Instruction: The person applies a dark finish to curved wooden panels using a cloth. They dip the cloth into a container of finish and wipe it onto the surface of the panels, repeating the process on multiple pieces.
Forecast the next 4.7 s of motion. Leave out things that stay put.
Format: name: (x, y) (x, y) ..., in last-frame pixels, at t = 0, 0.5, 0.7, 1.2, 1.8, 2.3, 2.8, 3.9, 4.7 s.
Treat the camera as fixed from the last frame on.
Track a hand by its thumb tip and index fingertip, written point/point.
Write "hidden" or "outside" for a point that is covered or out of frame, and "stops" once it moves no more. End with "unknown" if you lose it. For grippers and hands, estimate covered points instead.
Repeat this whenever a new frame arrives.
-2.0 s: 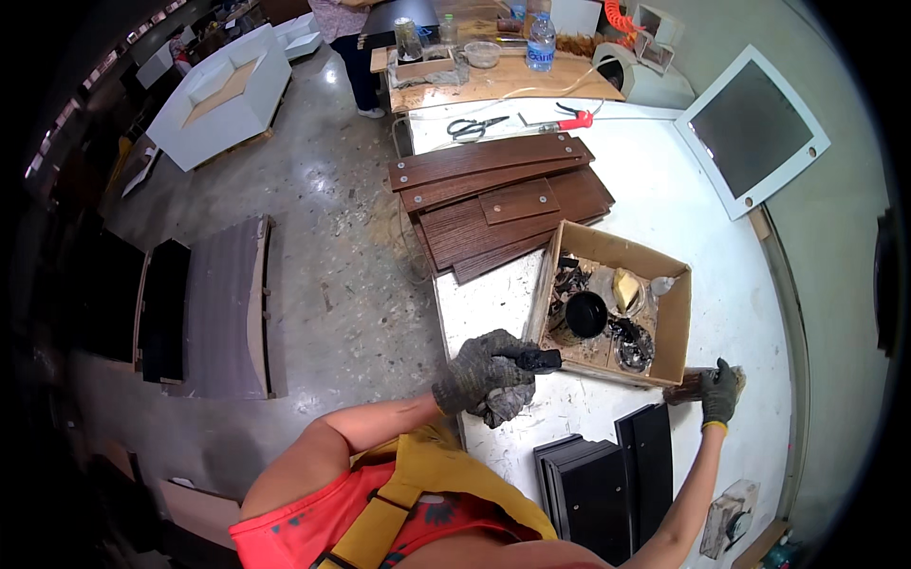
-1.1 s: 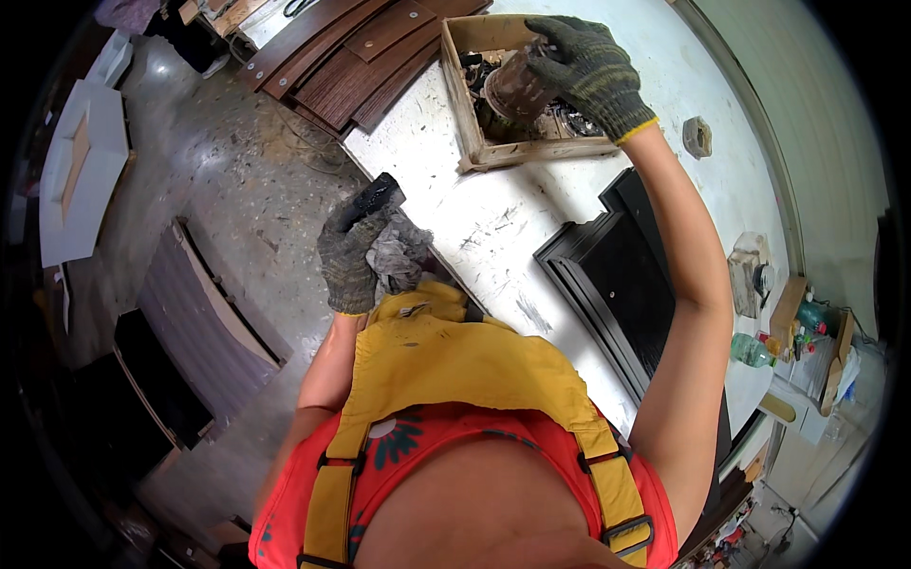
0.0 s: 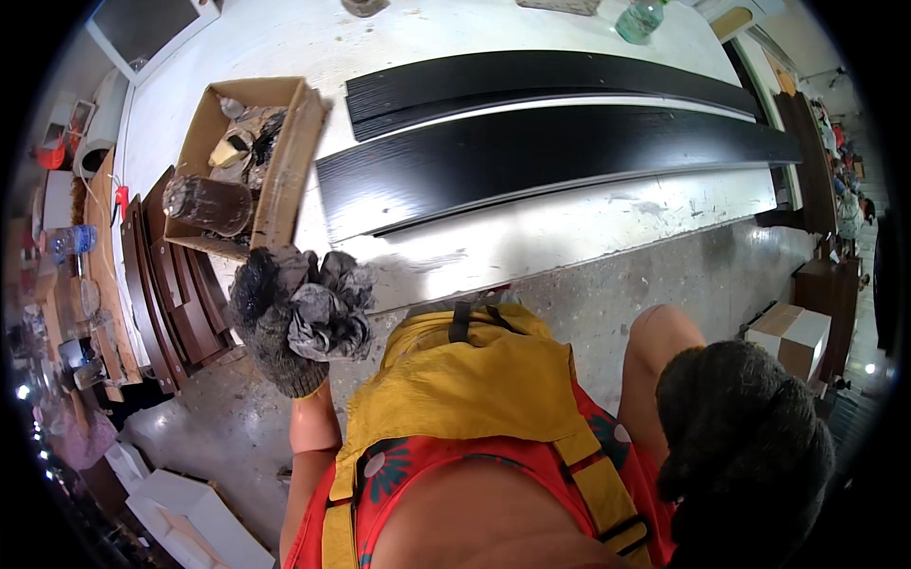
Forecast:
crumpled gray rag: (327, 310) (607, 279) (635, 269) (627, 232) (562, 192) hidden hidden (573, 204) (621, 195)
black-stained white sponge: (256, 282) (569, 214) (607, 197) (618, 139) (495, 57) (310, 135) (309, 147) (554, 88) (627, 90)
left hand: (279, 312)/(287, 277) (579, 241)/(590, 219) (626, 234)/(612, 187) (622, 179)/(604, 135) (581, 188)/(567, 159) (584, 193)/(574, 176) (585, 193)/(572, 176) (567, 190)/(555, 178) (613, 182)/(607, 163)
right hand: (729, 549)/outside (801, 396)/(807, 381) (785, 335)/(786, 311) (626, 165)/(612, 125) (516, 69)/(481, 47) (310, 142)/(292, 137) (311, 152)/(294, 148) (568, 96)/(541, 76) (631, 96)/(613, 79)

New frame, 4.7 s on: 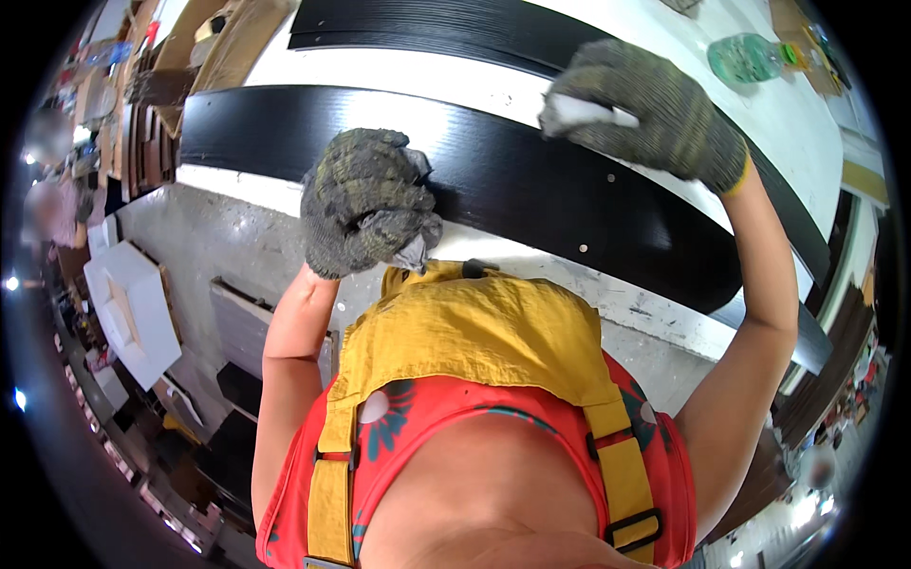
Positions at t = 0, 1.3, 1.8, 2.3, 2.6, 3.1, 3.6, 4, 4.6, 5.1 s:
crumpled gray rag: (410, 248) (543, 277) (550, 276) (589, 293) (659, 299) (638, 298) (649, 292) (652, 301) (744, 344) (756, 353)
black-stained white sponge: (574, 114) (664, 159) (695, 177) (739, 202) (755, 229) (770, 245) (789, 263) (801, 285) (793, 270) (818, 296)
left hand: (420, 225)/(429, 197) (546, 240)/(542, 215) (552, 242)/(545, 221) (599, 254)/(595, 226) (665, 270)/(663, 244) (643, 260)/(654, 235) (658, 266)/(663, 233) (669, 269)/(663, 238) (754, 326)/(751, 305) (765, 334)/(768, 314)
right hand: (575, 127)/(556, 86) (676, 178)/(657, 138) (711, 195)/(691, 160) (747, 227)/(738, 191) (760, 241)/(754, 212) (775, 258)/(767, 236) (792, 273)/(791, 250) (802, 288)/(803, 266) (796, 284)/(791, 254) (817, 304)/(820, 285)

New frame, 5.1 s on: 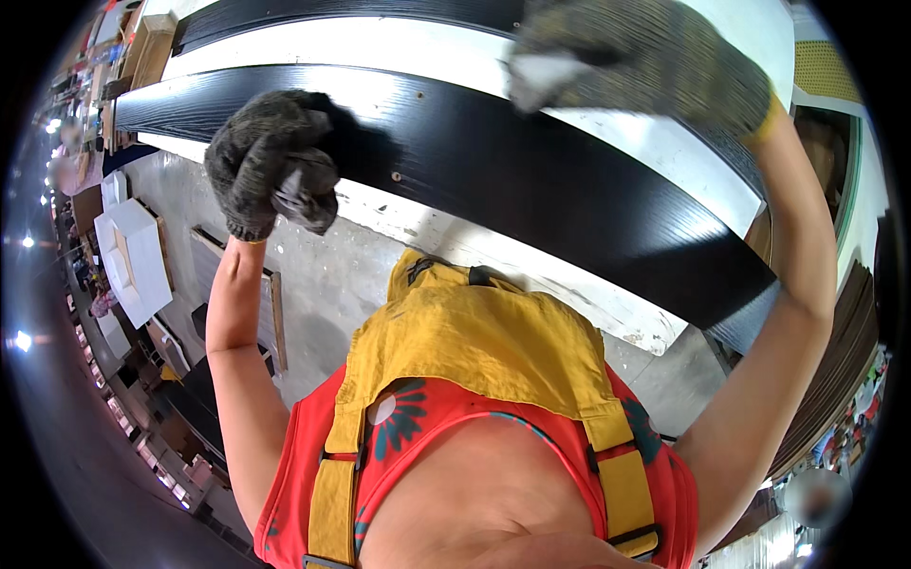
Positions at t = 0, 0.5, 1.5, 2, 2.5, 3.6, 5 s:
crumpled gray rag: (306, 195) (356, 204) (353, 199) (562, 299) (579, 283) (617, 322) (623, 322)
black-stained white sponge: (541, 77) (668, 161) (744, 227) (763, 241) (755, 240) (799, 286) (798, 296)
left hand: (310, 162)/(309, 131) (354, 163)/(365, 136) (356, 177)/(359, 134) (570, 277)/(596, 255) (582, 262)/(606, 239) (619, 295)/(629, 269) (624, 298)/(629, 263)
right hand: (554, 98)/(520, 49) (678, 179)/(656, 124) (751, 241)/(742, 209) (765, 262)/(765, 223) (759, 259)/(760, 227) (806, 296)/(801, 267) (805, 313)/(812, 287)

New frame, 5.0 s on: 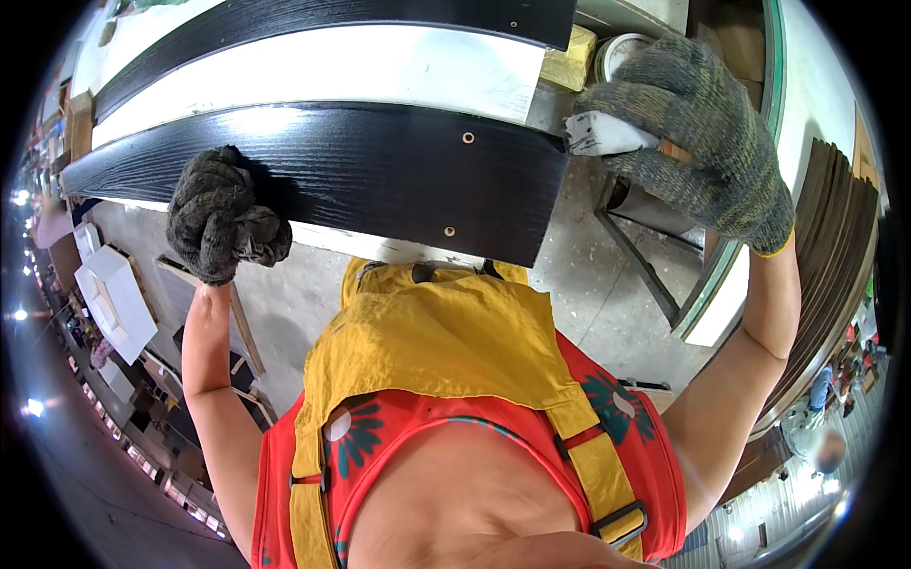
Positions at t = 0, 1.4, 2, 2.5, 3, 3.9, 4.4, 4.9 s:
crumpled gray rag: (262, 236) (267, 232) (293, 234) (228, 235) (246, 238) (207, 280) (353, 158) (524, 75)
black-stained white sponge: (601, 135) (489, 103) (317, 86) (255, 90) (146, 117) (142, 190) (97, 185) (163, 156)
left hand: (241, 214)/(236, 184) (257, 208)/(261, 186) (288, 217)/(284, 191) (227, 223)/(222, 200) (246, 220)/(239, 197) (167, 224)/(166, 188) (116, 193)/(114, 166) (166, 171)/(161, 141)
right hand: (646, 166)/(620, 109) (532, 120)/(473, 68) (346, 85)/(295, 66) (273, 85)/(236, 74) (151, 118)/(141, 109) (136, 225)/(140, 174) (153, 196)/(143, 167) (537, 79)/(551, 68)

